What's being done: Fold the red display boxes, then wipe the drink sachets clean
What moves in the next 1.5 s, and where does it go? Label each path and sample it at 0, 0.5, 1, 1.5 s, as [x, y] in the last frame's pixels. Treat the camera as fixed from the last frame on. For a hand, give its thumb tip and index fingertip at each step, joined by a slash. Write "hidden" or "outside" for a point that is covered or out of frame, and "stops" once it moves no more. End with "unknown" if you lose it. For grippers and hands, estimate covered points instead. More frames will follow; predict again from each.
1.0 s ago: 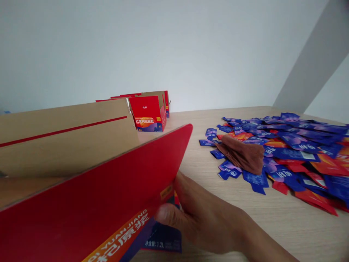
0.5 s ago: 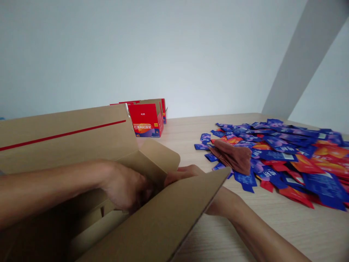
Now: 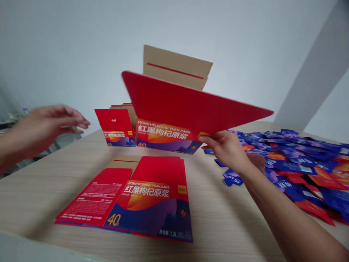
red display box: [172, 113] [158, 129] [154, 130] [154, 129]
left hand: [86, 117]/[81, 118] [103, 166]/[103, 171] unknown
right hand: [198, 137]/[194, 136] [170, 139]/[173, 138] [166, 139]/[168, 135] [168, 138]/[169, 128]

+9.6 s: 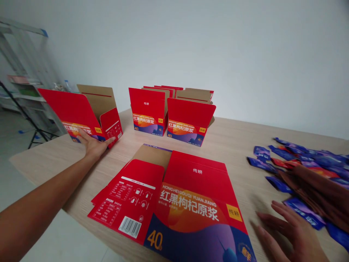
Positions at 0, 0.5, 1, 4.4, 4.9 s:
red display box: [87, 119] [106, 111] [110, 109] [126, 104] [126, 104]
red display box: [174, 204] [174, 204] [174, 204] [229, 183] [215, 185]
left hand: [117, 138]/[78, 131] [125, 132]/[104, 121] [125, 132]/[117, 130] unknown

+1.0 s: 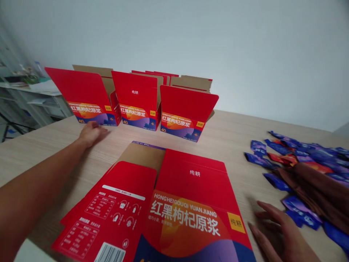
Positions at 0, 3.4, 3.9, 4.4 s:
red display box: [90, 98] [96, 90] stops
red display box: [164, 207] [244, 219] [221, 214] outside

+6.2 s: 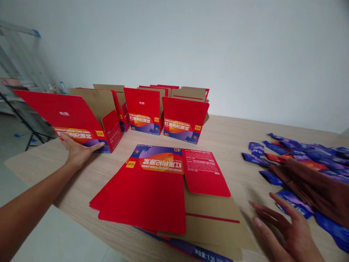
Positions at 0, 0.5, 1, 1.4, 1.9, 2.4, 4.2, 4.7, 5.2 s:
red display box: [82, 122] [92, 117] [100, 112] stops
red display box: [169, 193] [169, 193] [169, 193] [169, 193] [178, 181] [219, 185] [176, 180] [166, 188] [171, 192]

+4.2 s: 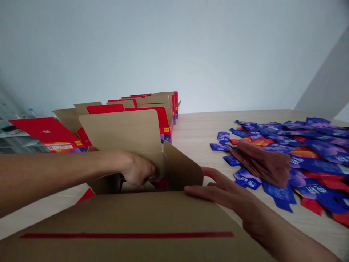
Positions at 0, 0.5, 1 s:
red display box: [136, 186] [128, 196] [132, 198]
left hand: [140, 189]/[148, 187] [149, 205]/[155, 210] [147, 208]/[146, 206]
right hand: [202, 227]/[187, 192] [191, 201]/[185, 174] [188, 203]/[183, 175]

